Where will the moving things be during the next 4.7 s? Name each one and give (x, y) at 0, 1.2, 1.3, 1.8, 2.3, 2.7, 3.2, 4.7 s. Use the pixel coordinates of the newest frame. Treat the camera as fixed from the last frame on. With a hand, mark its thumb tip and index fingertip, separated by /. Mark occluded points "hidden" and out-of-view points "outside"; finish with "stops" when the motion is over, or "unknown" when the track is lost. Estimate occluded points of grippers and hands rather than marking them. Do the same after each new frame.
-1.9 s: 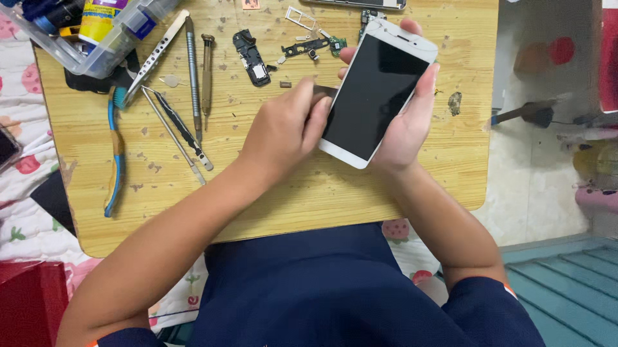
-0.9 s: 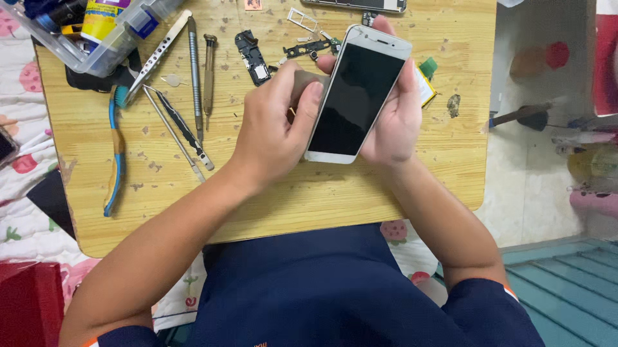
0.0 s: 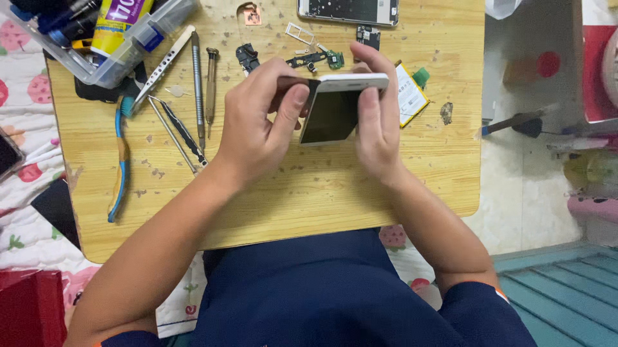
white smartphone screen and frame assembly: (340, 108) (353, 100) (354, 98) (357, 108) (361, 109) (352, 117) (355, 129) (349, 129)
thin metal pry card: (295, 85) (305, 113) (305, 113) (314, 119) (280, 82) (254, 54) (223, 20) (223, 20)
left hand: (301, 87)/(302, 95) (319, 115)/(307, 119) (318, 116)/(307, 123) (319, 122)/(315, 132) (200, 39)/(205, 17) (205, 17)/(211, 18) (347, 181)/(346, 105) (354, 178)/(335, 90)
right hand: (371, 90)/(358, 49) (305, 121)/(370, 94) (307, 123)/(373, 100) (318, 128)/(377, 101) (346, 136)/(393, 108) (367, 133)/(407, 101) (390, 156)/(413, 117) (397, 162)/(404, 111)

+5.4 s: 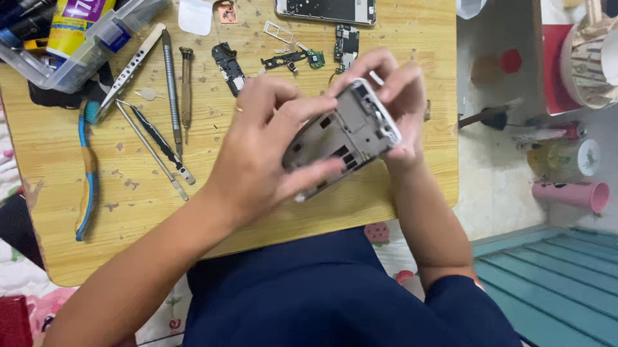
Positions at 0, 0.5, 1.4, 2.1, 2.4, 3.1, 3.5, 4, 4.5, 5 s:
white smartphone screen and frame assembly: (340, 137) (335, 150) (334, 163) (333, 172) (332, 171) (335, 177) (342, 176) (341, 177) (338, 178) (329, 180)
left hand: (342, 159)/(330, 102) (319, 83)/(329, 82) (324, 103)/(309, 112) (323, 115)/(324, 124) (320, 106)/(323, 125) (322, 124)/(325, 124) (323, 120)/(322, 125) (325, 121)/(319, 125) (331, 128)/(316, 131) (334, 136)/(332, 138)
right hand: (393, 157)/(381, 99) (357, 88)/(316, 88) (359, 114)/(319, 112) (367, 143)/(329, 119) (363, 143)/(327, 118) (369, 138)/(324, 119) (369, 123)/(323, 125) (363, 127)/(319, 126) (364, 137)/(319, 131) (356, 152)/(317, 122)

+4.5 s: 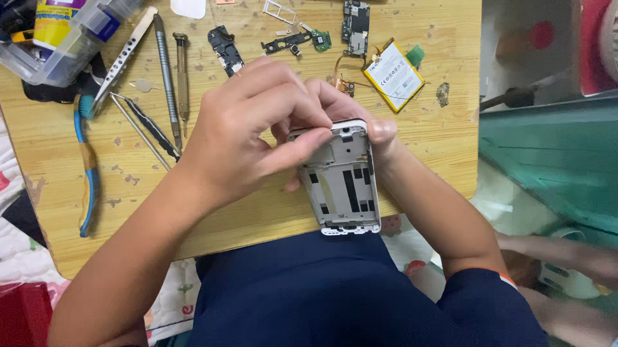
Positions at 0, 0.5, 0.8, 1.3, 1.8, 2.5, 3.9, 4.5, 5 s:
white smartphone screen and frame assembly: (341, 177) (330, 180) (330, 188) (322, 158) (324, 123) (324, 139) (330, 157) (321, 133) (322, 138)
left hand: (333, 122)/(316, 126) (336, 131)/(334, 134) (338, 143)/(322, 147) (314, 113)/(314, 108) (299, 76)/(291, 72) (308, 86)/(296, 88) (285, 121)/(272, 124) (318, 165)/(312, 87) (323, 168)/(326, 103)
right hand: (370, 132)/(321, 124) (360, 151)/(319, 114) (351, 178)/(319, 119) (345, 125)/(306, 79) (335, 113)/(297, 60) (343, 126)/(294, 85) (333, 153)/(283, 93) (315, 165)/(354, 95) (318, 164)/(329, 138)

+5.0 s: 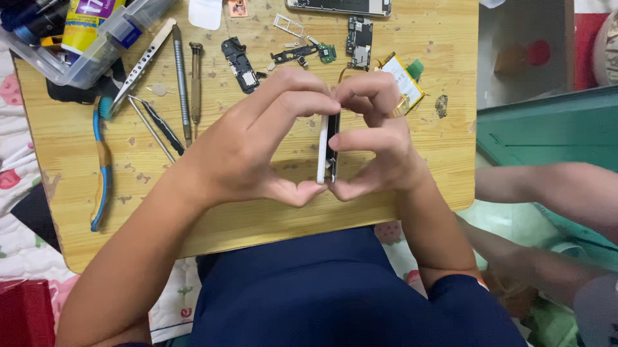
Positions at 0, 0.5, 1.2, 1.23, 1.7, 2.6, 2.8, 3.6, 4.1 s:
white smartphone screen and frame assembly: (328, 143) (327, 139) (330, 138) (329, 138) (324, 133) (322, 132) (315, 129) (304, 111) (362, 85)
left hand: (328, 171)/(333, 110) (336, 170)/(327, 102) (334, 167)/(333, 99) (334, 165)/(333, 98) (328, 159)/(328, 89) (335, 159)/(327, 86) (330, 153)/(319, 79) (315, 129)/(292, 67) (303, 104)/(314, 84)
right hand: (323, 167)/(334, 142) (332, 166)/(331, 150) (332, 151)/(342, 151) (332, 150)/(340, 149) (336, 147)/(333, 145) (340, 138)/(344, 131) (343, 129)/(325, 125) (314, 142)/(304, 51) (388, 101)/outside

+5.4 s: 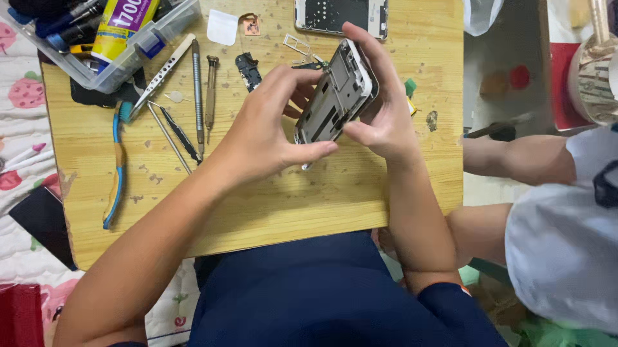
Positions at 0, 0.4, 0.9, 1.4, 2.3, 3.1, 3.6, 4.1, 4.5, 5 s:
white smartphone screen and frame assembly: (334, 101) (333, 103) (329, 101) (345, 94) (357, 84) (357, 84) (359, 83) (359, 86) (356, 89) (351, 87)
thin metal pry card: (222, 27) (222, 27) (222, 27) (222, 27) (228, 31) (230, 30) (234, 33) stops
small brass screwdriver: (210, 95) (210, 95) (210, 95) (211, 95) (212, 96) (233, 90) (244, 95) (221, 81) (176, 61) hidden
long gray precision screwdriver: (198, 97) (198, 97) (198, 97) (198, 97) (198, 97) (198, 97) (198, 97) (198, 97) (198, 97) (212, 102)
left hand: (336, 147)/(325, 79) (330, 149)/(323, 87) (323, 141)/(321, 85) (216, 25)/(240, 26) (199, 43)/(217, 44) (210, 51)/(222, 48) (222, 77)/(223, 73) (178, 75)/(192, 74) (140, 92)/(143, 86) (227, 48)/(213, 28)
right hand: (346, 124)/(349, 34) (341, 123)/(347, 32) (335, 115)/(343, 33) (354, 100)/(380, 54) (370, 77)/(403, 46) (368, 78)/(400, 47) (367, 76)/(401, 45) (368, 79)/(403, 46) (366, 80)/(400, 49) (363, 78)/(396, 47)

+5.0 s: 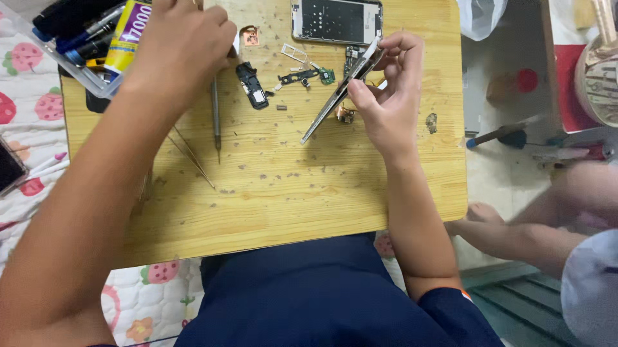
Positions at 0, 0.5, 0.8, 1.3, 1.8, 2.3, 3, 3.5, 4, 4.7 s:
white smartphone screen and frame assembly: (341, 89) (340, 89) (340, 89) (339, 95) (340, 89) (342, 89) (344, 87) (345, 81) (337, 86) (327, 94)
thin metal pry card: (234, 45) (234, 47) (233, 47) (231, 14) (298, 97) (253, 73) (310, 104) (310, 110) (305, 123) (289, 130)
long gray precision screwdriver: (215, 109) (220, 107) (220, 107) (220, 107) (237, 60) (248, 135) (244, 89) stops
left hand: (230, 59)/(217, 41) (212, 59)/(223, 58) (211, 57)/(225, 61) (221, 14)/(216, 14) (303, 97)/(305, 88) (239, 87)/(252, 77) (302, 114)/(318, 90) (310, 116)/(313, 105) (298, 135)/(290, 132) (286, 136)/(277, 137)
right hand: (351, 80)/(382, 50) (352, 79)/(381, 50) (351, 80)/(380, 49) (348, 80)/(377, 50) (351, 86)/(381, 51) (353, 85)/(383, 51) (348, 90)/(382, 55) (346, 91)/(380, 56) (323, 108)/(360, 71) (299, 106)/(341, 88)

